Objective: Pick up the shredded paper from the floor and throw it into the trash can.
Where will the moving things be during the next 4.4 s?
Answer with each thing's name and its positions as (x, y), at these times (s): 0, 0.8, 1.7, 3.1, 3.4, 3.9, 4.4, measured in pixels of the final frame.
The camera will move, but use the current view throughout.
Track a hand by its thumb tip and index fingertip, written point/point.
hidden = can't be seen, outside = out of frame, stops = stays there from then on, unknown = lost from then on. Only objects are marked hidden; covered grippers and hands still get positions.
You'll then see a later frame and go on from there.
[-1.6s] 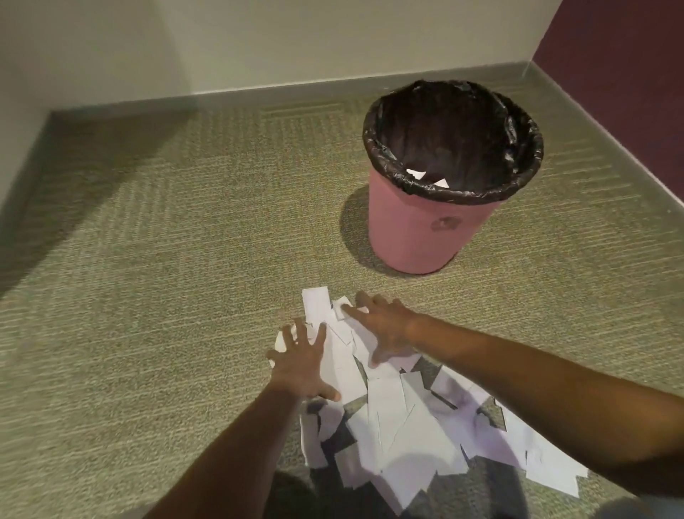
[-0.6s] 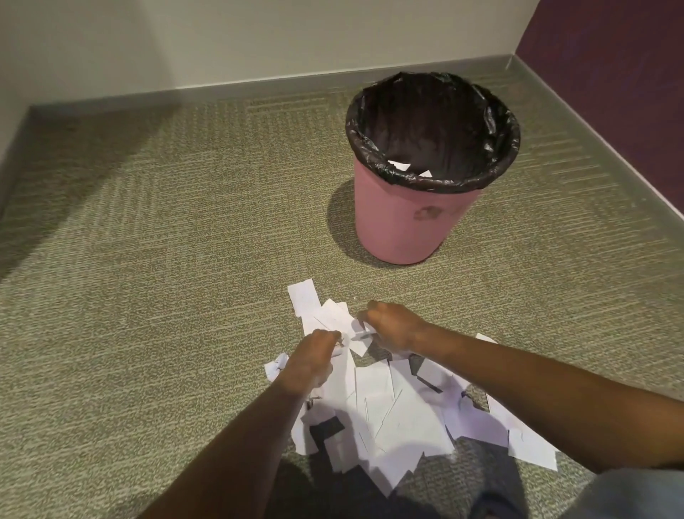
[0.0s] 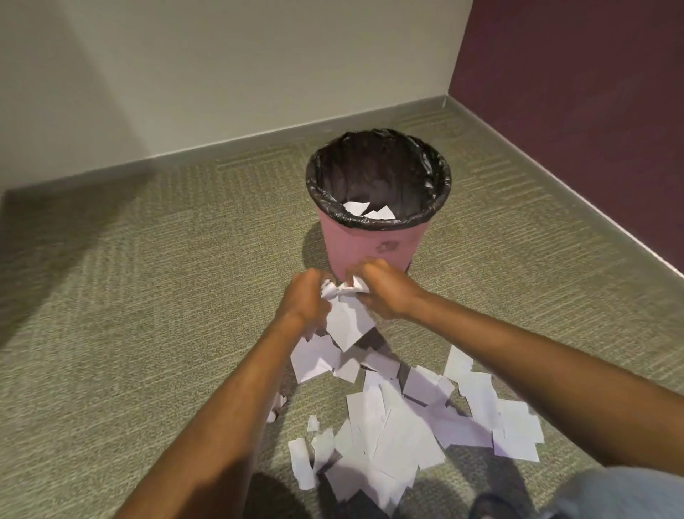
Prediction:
handful of white paper scraps: (343, 314) (326, 161) (355, 201) stops
handful of white paper scraps: (358, 286) (398, 151) (387, 213) hidden hidden hidden hidden
bunch of white paper strips: (314, 358) (314, 358) (314, 358) (325, 356) (326, 359) (332, 357) (327, 352)
left hand: (316, 301)/(331, 294) (311, 152)/(315, 126) (322, 146)/(315, 153) (310, 373)/(311, 339) (314, 373)/(314, 350) (319, 355)/(317, 358) (316, 357)/(314, 366)
right hand: (354, 294)/(349, 287) (394, 150)/(395, 141) (399, 182)/(393, 171) (379, 368)/(357, 360) (380, 367)/(345, 355) (367, 371)/(339, 360) (368, 372)/(341, 360)

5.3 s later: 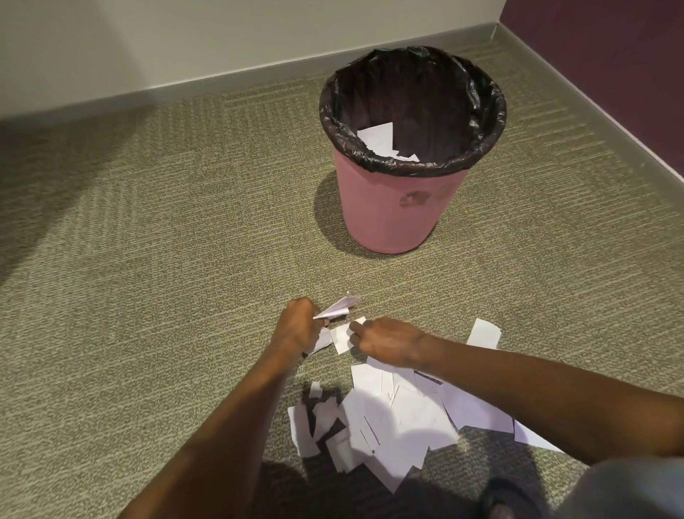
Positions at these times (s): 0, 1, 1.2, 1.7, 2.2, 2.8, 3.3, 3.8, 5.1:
bunch of white paper strips: (332, 314) outside (405, 6) (407, 150) hidden hidden hidden hidden hidden
few white paper slips: (345, 336) (452, 72) (456, 62) (429, 154) hidden hidden hidden hidden hidden
large bunch of white paper pieces: (391, 422) (391, 422) (391, 422) (391, 422) (391, 422) (391, 422) (397, 430) (392, 412) (366, 72)
bunch of white paper sheets: (454, 363) (454, 363) (454, 363) (454, 363) (454, 363) (454, 363) (446, 394) (435, 400) (533, 26)
left hand: (321, 320)/(321, 332) (373, 31)/(353, 25) (391, 46)/(374, 26) (395, 99)/(387, 100) (393, 338)/(380, 306) (366, 466)/(380, 396) (391, 400)/(393, 379) (395, 379)/(387, 366) (353, 54)/(342, 17)
right hand: (378, 351)/(373, 343) (482, 51)/(462, 59) (501, 49)/(474, 57) (464, 104)/(442, 104) (438, 289)/(432, 264) (424, 425)/(420, 356) (439, 411)/(416, 372) (441, 390)/(430, 384) (523, 60)/(520, 45)

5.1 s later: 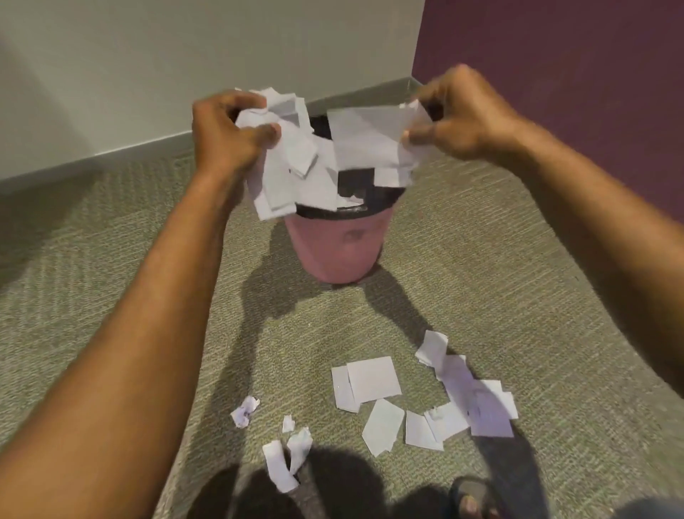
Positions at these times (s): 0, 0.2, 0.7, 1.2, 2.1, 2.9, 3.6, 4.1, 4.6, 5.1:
large bunch of white paper pieces: (286, 155) (302, 152) (331, 195) (331, 195) hidden hidden hidden hidden hidden hidden
bunch of white paper sheets: (377, 139) (351, 126) (357, 193) (357, 193) hidden hidden hidden hidden hidden hidden
white paper squares: (366, 382) (366, 382) (366, 382) (366, 382) (366, 382) (377, 384) (385, 326) (330, 148) (343, 201) hidden
small white paper slips: (432, 349) (432, 349) (432, 349) (432, 349) (432, 349) (434, 350) (426, 310) (358, 149) hidden hidden
left hand: (279, 136)/(267, 109) (290, 135)/(278, 111) (320, 138)/(290, 115) (310, 215)/(309, 239) (373, 398)/(369, 357) (351, 401)/(364, 390) (374, 329)/(382, 321) (318, 152)/(321, 145) (354, 202)/(345, 206) (436, 402)/(419, 369)
right hand: (403, 135)/(400, 124) (381, 128)/(377, 117) (376, 156)/(369, 146) (385, 189)/(375, 191) (439, 390)/(426, 334) (445, 365)/(432, 357) (448, 311)/(433, 304) (389, 154)/(377, 161) (392, 188)/(382, 171) (460, 354)/(458, 339)

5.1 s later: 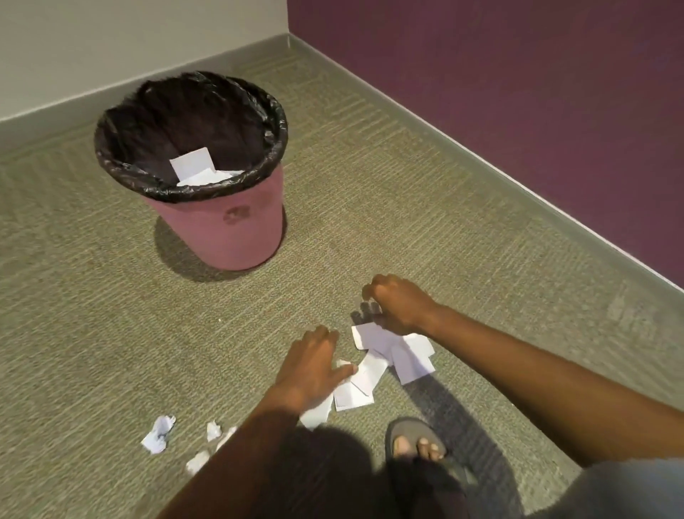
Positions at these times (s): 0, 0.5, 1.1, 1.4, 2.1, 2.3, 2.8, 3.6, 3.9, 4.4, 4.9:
crumpled bunch of white paper: (372, 353) (386, 350) (384, 358) (376, 348) (285, 239) (197, 160) (194, 177) hidden hidden hidden hidden
flat stack of white paper: (413, 357) (406, 358) (407, 369) (402, 358) (348, 214) (287, 123) (221, 175) hidden hidden hidden hidden
small crumpled paper scraps: (200, 460) (200, 460) (200, 460) (200, 460) (200, 460) (200, 460) (200, 460) (200, 460) (200, 460) (198, 438) (211, 439)
pair of white paper pieces: (337, 401) (337, 401) (337, 401) (337, 401) (337, 401) (337, 401) (337, 401) (337, 401) (326, 403) (333, 410) (312, 395)
narrow torn paper scrap: (230, 449) (230, 449) (230, 449) (230, 449) (230, 449) (230, 449) (230, 449) (230, 449) (230, 449) (230, 453) (259, 458)
left hand: (357, 363)/(338, 335) (381, 380)/(394, 321) (374, 377)/(390, 341) (367, 361)/(384, 331) (299, 253)/(283, 199) (227, 173)/(183, 117) (169, 136)/(120, 94) (258, 423)/(232, 365) (231, 486)/(205, 409) (210, 485)/(224, 448) (228, 436)/(223, 432)
right hand: (372, 311)/(369, 297) (417, 372)/(397, 325) (414, 359)/(404, 343) (410, 346)/(405, 335) (359, 210)/(363, 204) (296, 124)/(304, 110) (222, 131)/(205, 86) (355, 403)/(297, 375) (344, 389)/(294, 387) (335, 395)/(304, 397) (310, 382)/(305, 383)

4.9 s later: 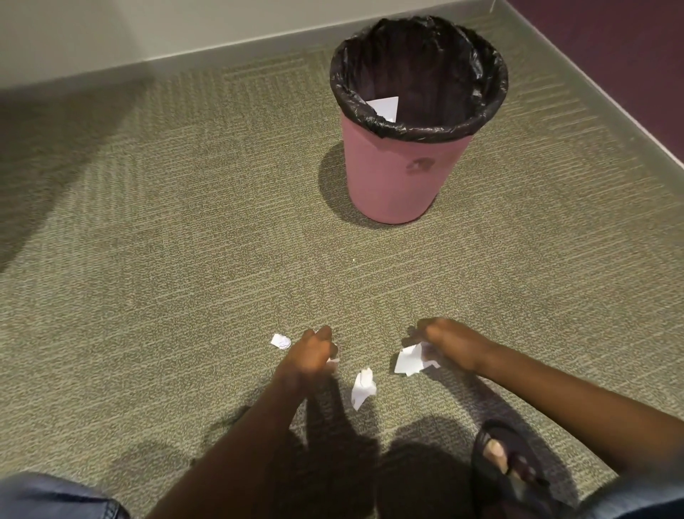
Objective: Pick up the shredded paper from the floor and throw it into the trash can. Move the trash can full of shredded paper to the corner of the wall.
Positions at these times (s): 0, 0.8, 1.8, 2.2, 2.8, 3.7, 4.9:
small crumpled paper scraps: (330, 353) (407, 80) hidden hidden hidden hidden hidden
pair of white paper pieces: (415, 360) (441, 67) (412, 122) hidden hidden hidden hidden
tiny white paper scrap: (280, 341) (280, 341) (280, 341) (287, 342) (307, 323) (406, 72) hidden
narrow torn paper scrap: (363, 387) (363, 387) (363, 387) (357, 405) (360, 347) (453, 76) hidden
left hand: (338, 358)/(333, 353) (418, 97)/(410, 72) (292, 279)/(287, 265) (284, 360)/(283, 337) (311, 326)/(314, 322) (418, 79)/(413, 64) (335, 62)/(344, 80)
right hand: (425, 346)/(418, 345) (456, 77)/(460, 59) (399, 200)/(387, 180) (357, 404)/(343, 394) (352, 350)/(358, 353) (458, 81)/(450, 77) (505, 85)/(499, 103)

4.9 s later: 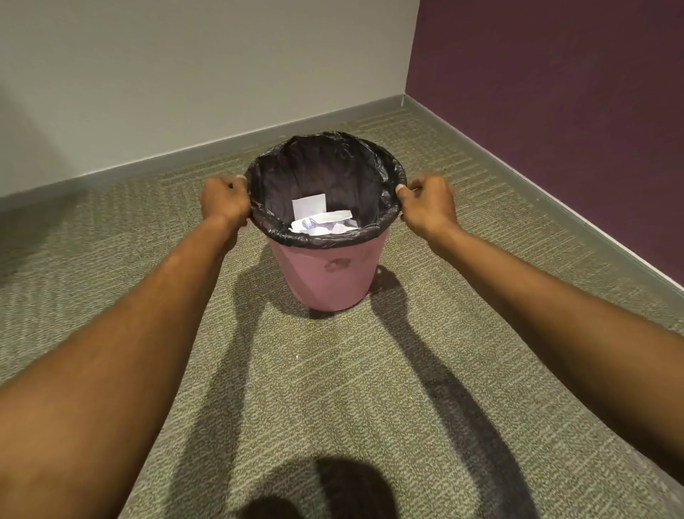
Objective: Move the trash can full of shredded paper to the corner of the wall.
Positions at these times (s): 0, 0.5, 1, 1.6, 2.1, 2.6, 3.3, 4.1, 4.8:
pink trash can with black liner: (327, 225) (325, 224) (312, 161) outside hidden hidden outside outside outside
left hand: (242, 181)/(251, 196) (247, 195)/(247, 196) (189, 128)/(189, 123) unknown
right hand: (401, 186)/(400, 200) (399, 189)/(400, 198) (424, 114)/(419, 125) outside unknown

